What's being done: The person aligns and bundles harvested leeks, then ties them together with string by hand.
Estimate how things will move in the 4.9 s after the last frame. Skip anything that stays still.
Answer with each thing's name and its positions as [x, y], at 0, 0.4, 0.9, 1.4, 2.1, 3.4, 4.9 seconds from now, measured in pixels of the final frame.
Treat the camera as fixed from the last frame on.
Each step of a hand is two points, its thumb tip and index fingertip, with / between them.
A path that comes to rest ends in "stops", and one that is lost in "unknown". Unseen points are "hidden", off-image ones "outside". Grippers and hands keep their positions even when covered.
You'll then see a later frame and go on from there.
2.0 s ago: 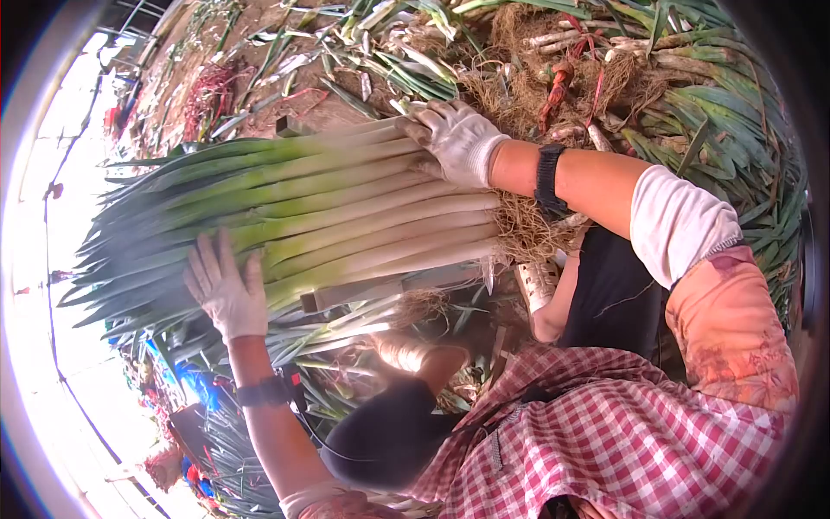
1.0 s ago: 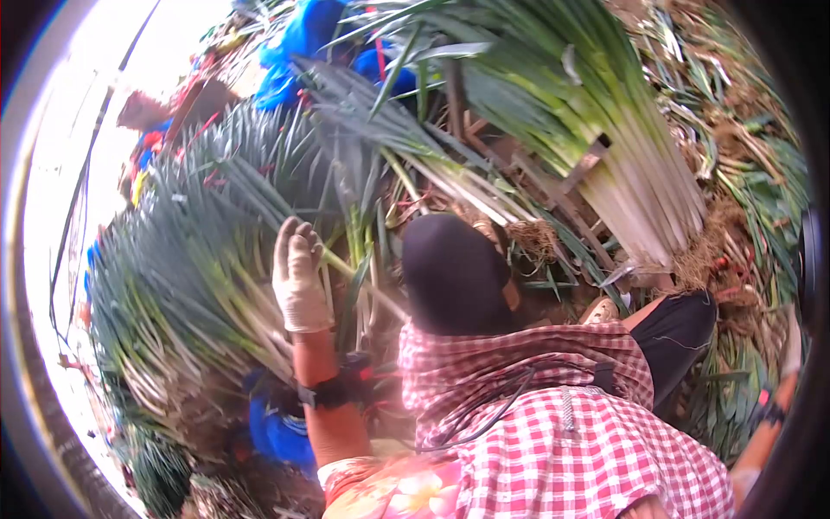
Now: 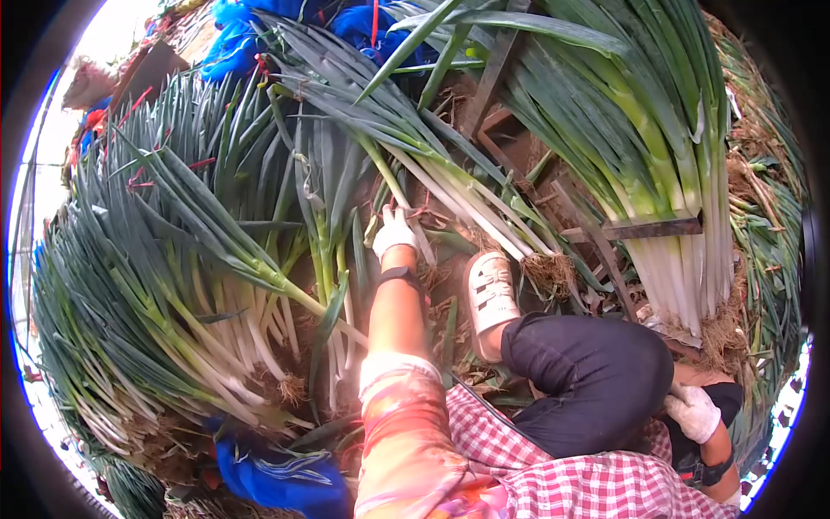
red plastic string: [399, 210] [409, 269] hidden hidden hidden [719, 312] [796, 261]
left hand: [407, 226]/[401, 212] [384, 294]/[391, 302] unknown

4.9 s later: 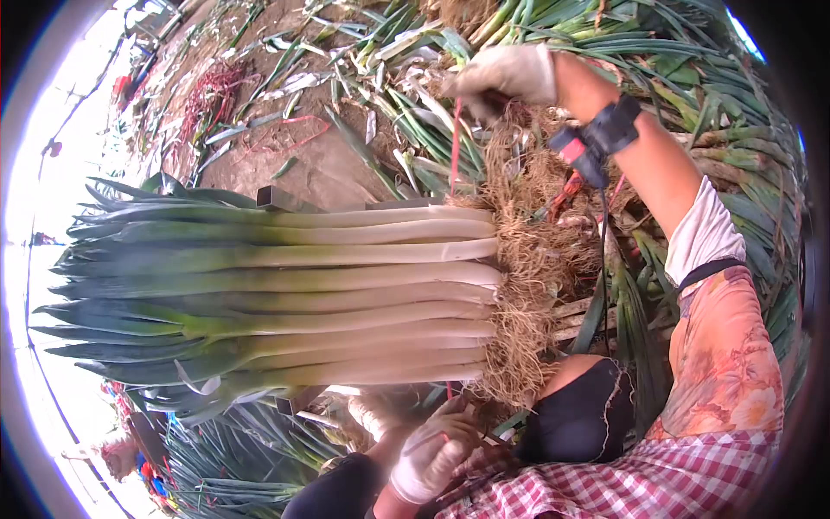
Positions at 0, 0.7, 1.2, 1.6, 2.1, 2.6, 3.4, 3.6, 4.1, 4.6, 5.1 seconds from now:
large bundle of leeks: [285, 296] [285, 296] [285, 296] [285, 296] [285, 296] [285, 296] [274, 292] [293, 297] [311, 295] [280, 315] [295, 350]
red plastic string: [455, 162] [458, 230] [467, 363] [463, 299] [455, 248] [458, 230] [506, 274] [518, 278] [544, 308] [523, 334] [501, 402]
left hand: [466, 453]/[477, 450] [455, 200]/[460, 200] [429, 238]/[466, 238] [478, 206]/[449, 157] [468, 274]/[447, 269] [495, 242]/[486, 239] [474, 232]/[477, 236] [476, 241]/[474, 256] [487, 260]/[479, 279] [486, 312]/[481, 303] [522, 409]/[522, 401]
right hand: [449, 102]/[472, 120] [513, 251]/[475, 226] [510, 293]/[504, 286] [454, 255]/[436, 245] [442, 173]/[453, 170] [406, 138]/[395, 151] [432, 186]/[441, 172] [448, 186]/[450, 176] [460, 189]/[462, 179] [468, 212]/[466, 202] [518, 287]/[511, 277]

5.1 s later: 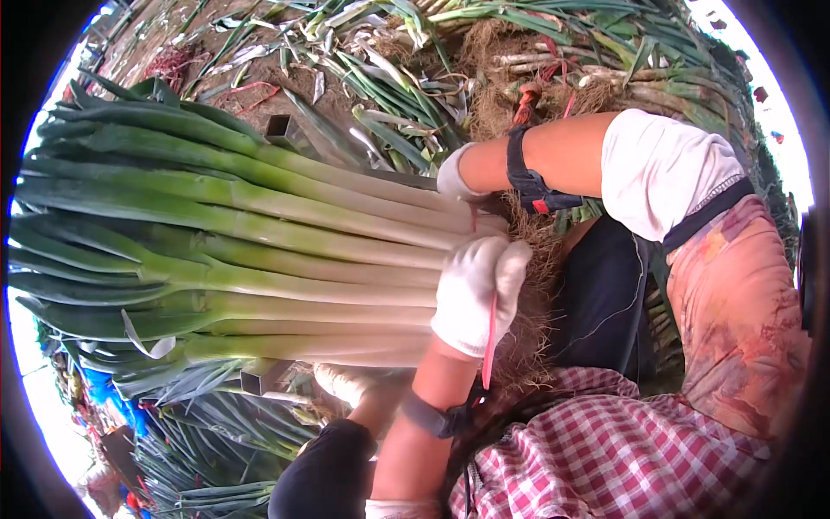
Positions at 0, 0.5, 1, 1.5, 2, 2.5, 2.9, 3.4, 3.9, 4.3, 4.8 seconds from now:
large bundle of leeks: [259, 257] [272, 240] [262, 247] [285, 257] [285, 257] [263, 275] [256, 274] [267, 277] [274, 268] [286, 261] [309, 259]
red plastic string: [492, 305] [497, 288] [476, 265] [473, 269] [507, 260] [441, 321] [455, 304] [454, 274] [458, 264] [460, 263] [461, 258]
left hand: [531, 265]/[527, 261] [506, 218]/[506, 220] [490, 215]/[495, 219] [467, 157]/[473, 187] [540, 235]/[513, 238] [523, 243]/[509, 230] [530, 246]/[516, 248] [432, 342]/[426, 337] [480, 333]/[453, 324] [462, 334]/[447, 331] [460, 332]/[443, 334]
right hand: [483, 200]/[473, 194] [469, 200]/[458, 194] [503, 166]/[489, 160] [493, 310]/[490, 303] [432, 380]/[416, 361] [469, 301]/[454, 285] [463, 194]/[460, 184] [460, 185]/[463, 175] [458, 187]/[460, 177] [460, 186]/[460, 178] [474, 187]/[460, 183]

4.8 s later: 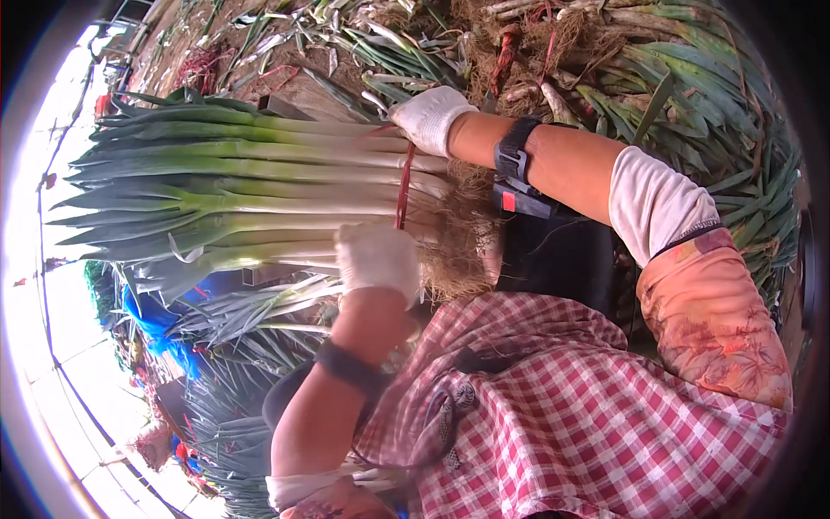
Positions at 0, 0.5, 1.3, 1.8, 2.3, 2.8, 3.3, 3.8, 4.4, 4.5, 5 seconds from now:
red plastic string: [405, 186] [401, 189] [401, 190] [401, 185] [401, 187] [386, 199] [383, 188] [411, 173] [410, 173] [410, 162] [410, 175]
left hand: [403, 250]/[391, 252] [412, 244]/[392, 248] [378, 240]/[370, 242] [418, 245]/[411, 228] [404, 242]/[384, 240] [407, 247]/[396, 248] [400, 222]/[400, 214] [345, 72]/[353, 86] [415, 106]/[420, 107] [399, 91]/[408, 100] [359, 110]/[393, 120]
right hand: [416, 125]/[409, 123] [416, 127]/[408, 125] [410, 128]/[407, 122] [419, 123]/[410, 122] [416, 125]/[409, 122] [407, 134]/[401, 134] [400, 136]/[397, 135] [411, 127]/[415, 123] [389, 69]/[388, 67] [388, 71]/[377, 79] [436, 138]/[444, 139]

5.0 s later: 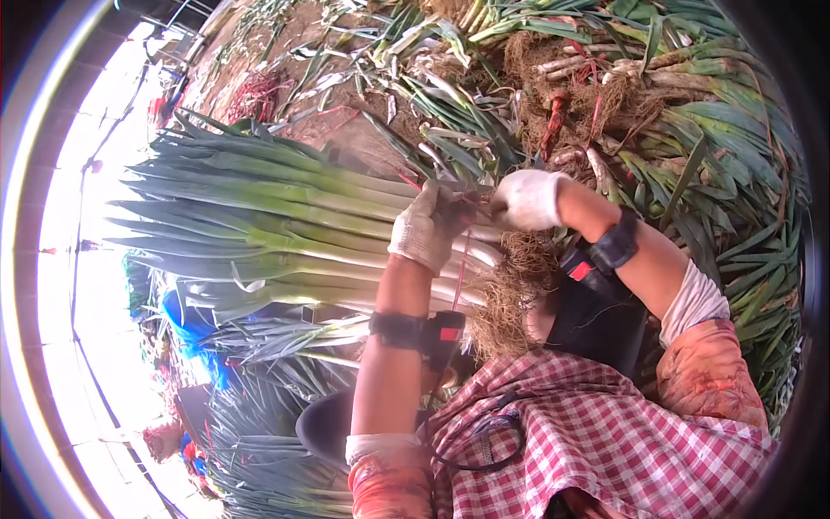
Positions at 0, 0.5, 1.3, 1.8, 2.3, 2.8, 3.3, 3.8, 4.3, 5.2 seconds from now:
red plastic string: [467, 240] [468, 231] [470, 228] [467, 273] stops
red plastic string: hidden hidden hidden hidden [449, 472] [468, 458] [448, 490] [416, 465] [430, 425] [430, 425]
left hand: [427, 180]/[457, 192] [448, 185]/[456, 197] [463, 258]/[474, 266] [307, 448]/[300, 434] [439, 496]/[446, 495] [457, 443]/[460, 447] [402, 494]/[405, 490] [340, 495]/[341, 489] [423, 484]/[426, 482] [426, 489]/[435, 501]
right hand: [494, 213]/[501, 213] [470, 198]/[443, 185] [476, 166]/[477, 160] [516, 116]/[514, 101] [467, 85]/[464, 74] [404, 193]/[405, 181] [385, 247]/[384, 229] [353, 442]/[343, 427] [361, 445]/[356, 434] [354, 433]/[357, 427]

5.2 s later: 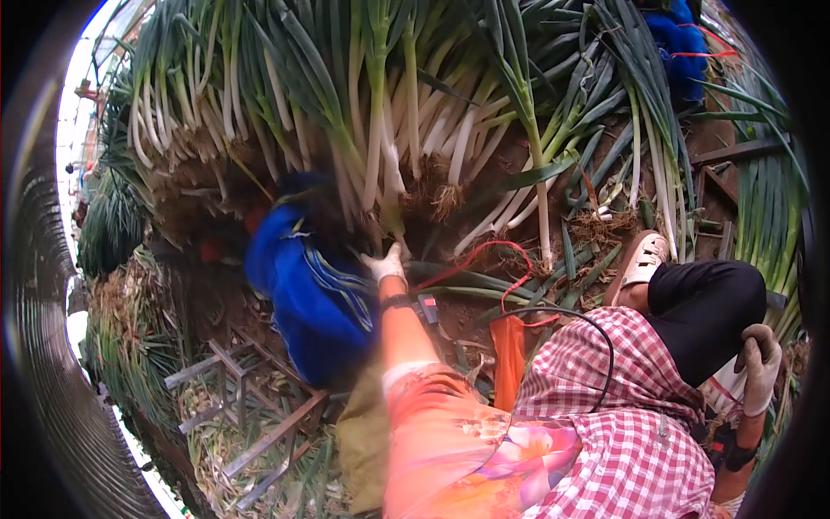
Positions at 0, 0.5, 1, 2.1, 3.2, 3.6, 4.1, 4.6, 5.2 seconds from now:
pale green tying strip: [370, 259] [411, 242] [699, 296] [723, 289] [722, 306] stops
blue mesh bag with ties: [314, 292] [314, 292] [314, 292] [314, 292] [314, 292] [304, 298] [334, 316] [359, 313] [437, 302]
left hand: [399, 246]/[365, 254] [475, 247]/[474, 252] [710, 358]/[713, 347] [632, 252]/[648, 240] [381, 276]/[370, 271] [353, 288]/[346, 299] [441, 354]/[439, 353] [351, 295]/[305, 280] [521, 362]/[521, 362]
right hand: [750, 339]/[746, 336] [749, 335]/[745, 335] [757, 337]/[737, 317] unknown

